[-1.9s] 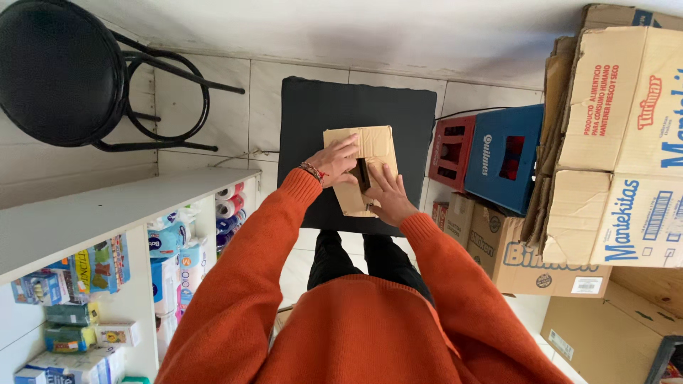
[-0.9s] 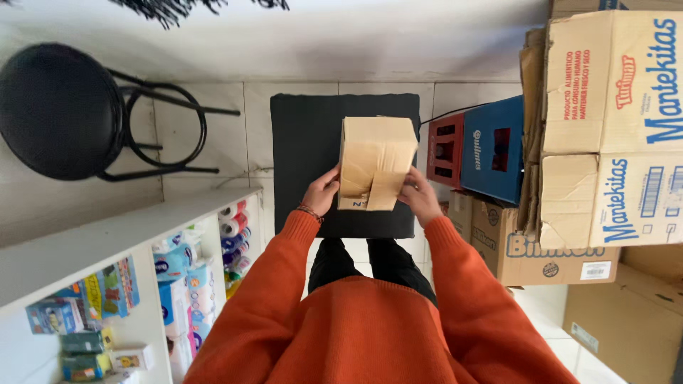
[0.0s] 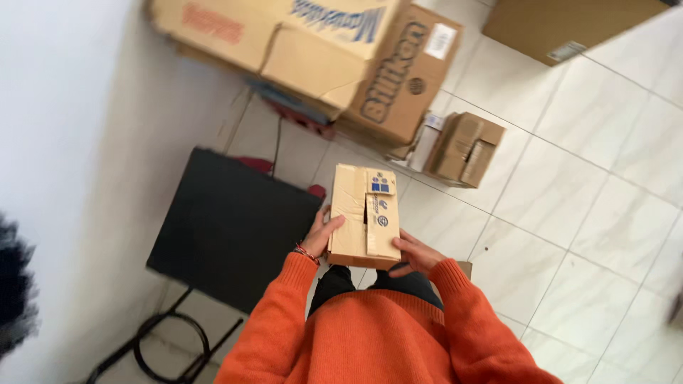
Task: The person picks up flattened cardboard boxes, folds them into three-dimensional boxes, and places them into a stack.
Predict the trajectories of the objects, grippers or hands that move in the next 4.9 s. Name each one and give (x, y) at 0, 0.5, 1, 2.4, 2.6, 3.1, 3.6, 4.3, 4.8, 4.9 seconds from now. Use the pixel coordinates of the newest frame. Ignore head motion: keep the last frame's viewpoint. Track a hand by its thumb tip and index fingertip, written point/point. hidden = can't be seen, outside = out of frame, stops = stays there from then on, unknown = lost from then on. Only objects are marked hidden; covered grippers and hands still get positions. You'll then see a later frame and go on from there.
small tan cardboard box: (364, 214) (436, 187) (432, 148) stops
Mantekitas cardboard box: (280, 37) (280, 37) (280, 37) (280, 37) (280, 37) (280, 37) outside (281, 20) (210, 180) (201, 202)
left hand: (345, 213)/(329, 201) (421, 193)/(411, 187) (430, 180)/(421, 179) (436, 140)/(435, 137) (400, 119)/(398, 116) (331, 133)/(333, 132) (319, 100)/(318, 99) (250, 141)/(216, 110) (209, 243)/(159, 241) (194, 269)/(170, 256)
right hand: (390, 237)/(391, 223) (455, 202)/(460, 202) (443, 158)/(454, 162) (434, 124)/(432, 119) (401, 93)/(395, 87) (350, 63)/(367, 77) (343, 42)/(352, 59) (365, 35)/(360, 22) (274, 135)/(269, 135) (242, 155)/(249, 167)

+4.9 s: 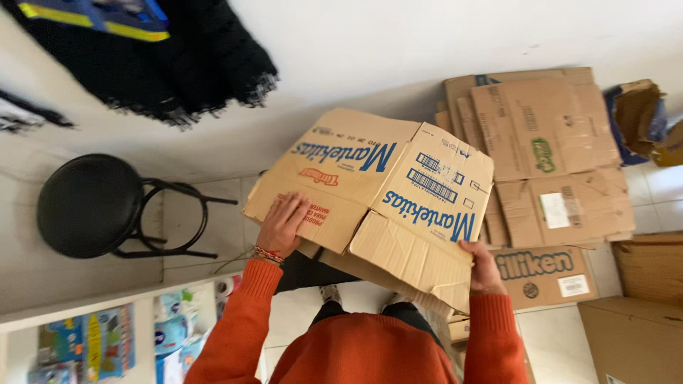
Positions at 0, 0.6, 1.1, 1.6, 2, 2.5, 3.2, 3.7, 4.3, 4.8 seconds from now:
Mantekitas cardboard box: (374, 201) (349, 190) (342, 206) (329, 203) (334, 193) (327, 201) (322, 185) (327, 196) (330, 189) (332, 193)
left hand: (305, 219)/(309, 197) (281, 216)/(285, 206) (255, 190)/(255, 182) (251, 196)/(250, 192) (265, 230)/(261, 227) (328, 277)/(340, 273) (269, 263)/(263, 300) (247, 229)/(238, 218) (260, 255)/(245, 237) (265, 252)/(247, 235)
right hand: (452, 221)/(443, 228) (469, 226)/(417, 200) (414, 181)/(403, 171) (400, 174)/(415, 124) (398, 145)/(404, 144) (329, 142)/(327, 90) (347, 243)/(356, 231) (385, 248)/(374, 245) (384, 223)/(395, 222) (387, 183)/(402, 165)

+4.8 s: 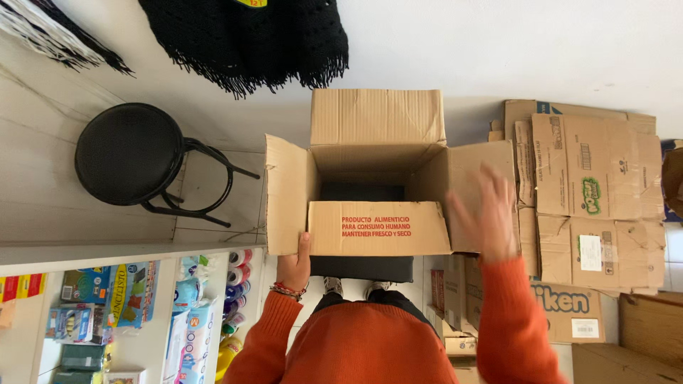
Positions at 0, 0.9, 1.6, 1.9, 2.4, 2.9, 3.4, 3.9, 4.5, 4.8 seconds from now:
Mantekitas cardboard box: (379, 192) (390, 207) (375, 205) (376, 205) (379, 202) (375, 202) (381, 198) (377, 204) (389, 210) (387, 208)
left hand: (306, 238)/(291, 217) (316, 245)/(312, 208) (405, 183)/(400, 173) (396, 153)/(387, 162) (362, 188)/(366, 193) (358, 210)/(339, 187) (355, 185)/(328, 171) (367, 181)/(339, 165) (333, 199)/(323, 166) (320, 166)/(321, 180)
right hand: (446, 196)/(465, 181) (492, 215)/(553, 195) (442, 244)/(437, 205) (415, 250)/(404, 223) (364, 230)/(356, 212) (365, 214)/(370, 218) (367, 248)/(394, 234) (363, 234)/(390, 240) (452, 200)/(465, 191) (487, 189)/(448, 201)

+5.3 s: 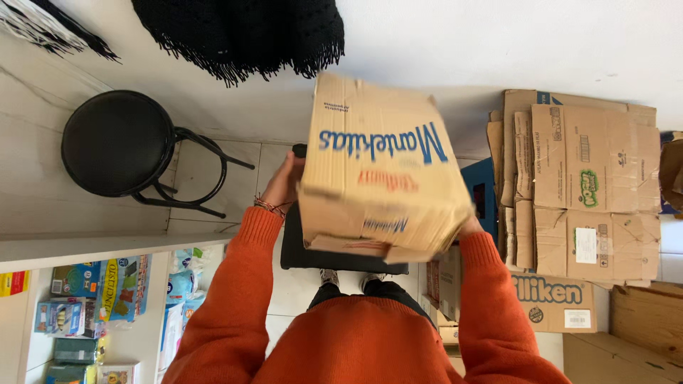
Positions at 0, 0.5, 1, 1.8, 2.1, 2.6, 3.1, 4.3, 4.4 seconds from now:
Mantekitas cardboard box: (382, 171) (380, 193) (370, 181) (363, 189) (363, 193) (375, 196) stops
left hand: (291, 150)/(313, 161) (308, 196)/(310, 176) (323, 224)/(299, 188) (309, 211)/(286, 194) (317, 210)/(311, 185) (312, 210)/(306, 189) (383, 213)/(375, 170) (389, 179)/(374, 170) (374, 185)/(368, 178)
right hand: (467, 180)/(440, 173) (458, 200)/(441, 188) (430, 175)/(447, 152) (446, 168)/(426, 151) (413, 191)/(405, 188) (428, 188)/(467, 156) (427, 197)/(435, 179) (387, 210)/(392, 189) (380, 220)/(375, 198)

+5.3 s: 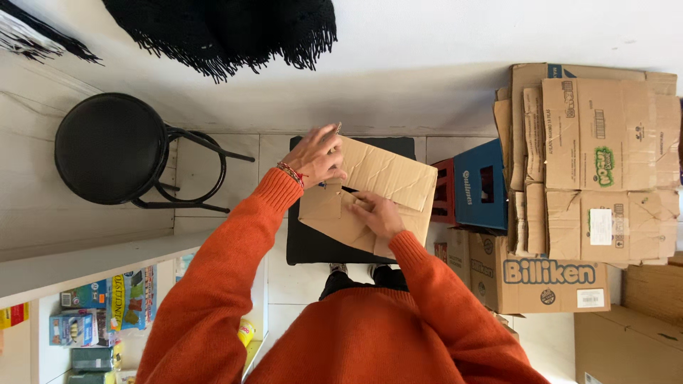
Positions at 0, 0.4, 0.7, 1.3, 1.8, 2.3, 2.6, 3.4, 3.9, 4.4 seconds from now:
Mantekitas cardboard box: (368, 195) (372, 195) (370, 200) (387, 212) (407, 174) (412, 204) (417, 246) outside outside outside
left hand: (349, 179)/(331, 165) (347, 157)/(329, 145) (354, 189)/(360, 166) (344, 215)/(323, 177) (296, 162)/(332, 173) (339, 164)/(342, 167) (361, 185)/(364, 188) (456, 341)/(443, 329) outside/(497, 373) (506, 350)/(500, 325)
right hand: (348, 207)/(352, 194) (363, 227)/(362, 220) (358, 223)/(361, 205) (441, 200)/(452, 196) (497, 192)/(480, 193) (486, 242)/(475, 231) (442, 302)/(475, 285) outside outside outside

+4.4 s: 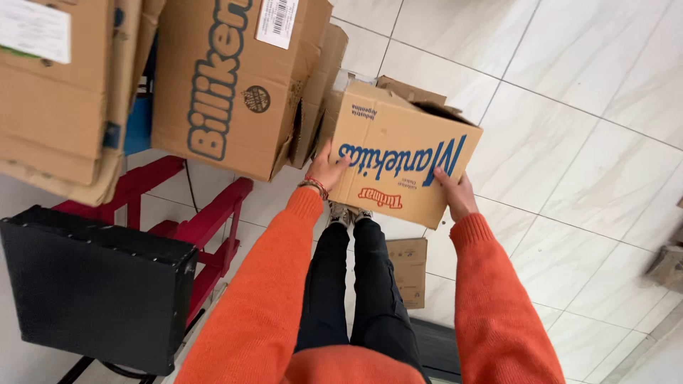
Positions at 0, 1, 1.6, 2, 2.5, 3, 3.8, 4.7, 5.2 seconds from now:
Mantekitas cardboard box: (400, 155) (384, 123) (377, 125) stops
flattened brown box with green logo: (53, 80) (53, 80) (53, 80) (53, 80) (53, 80) outside outside (34, 322) (17, 367)
left hand: (354, 159)/(335, 137) (338, 145)/(315, 128) (345, 194)/(342, 183) (250, 200)/(230, 183) (98, 182)/(106, 171) (141, 170)/(133, 146) (58, 206)/outside (80, 367)/(58, 362) (91, 362)/(81, 358)
right hand: (428, 164)/(442, 159) (416, 142)/(441, 142) (344, 180)/(327, 179) (224, 190)/(228, 184) (114, 106)/(178, 92) (77, 87)/(170, 84) (138, 156)/(145, 126) (111, 236)/(116, 231) outside/(18, 289)

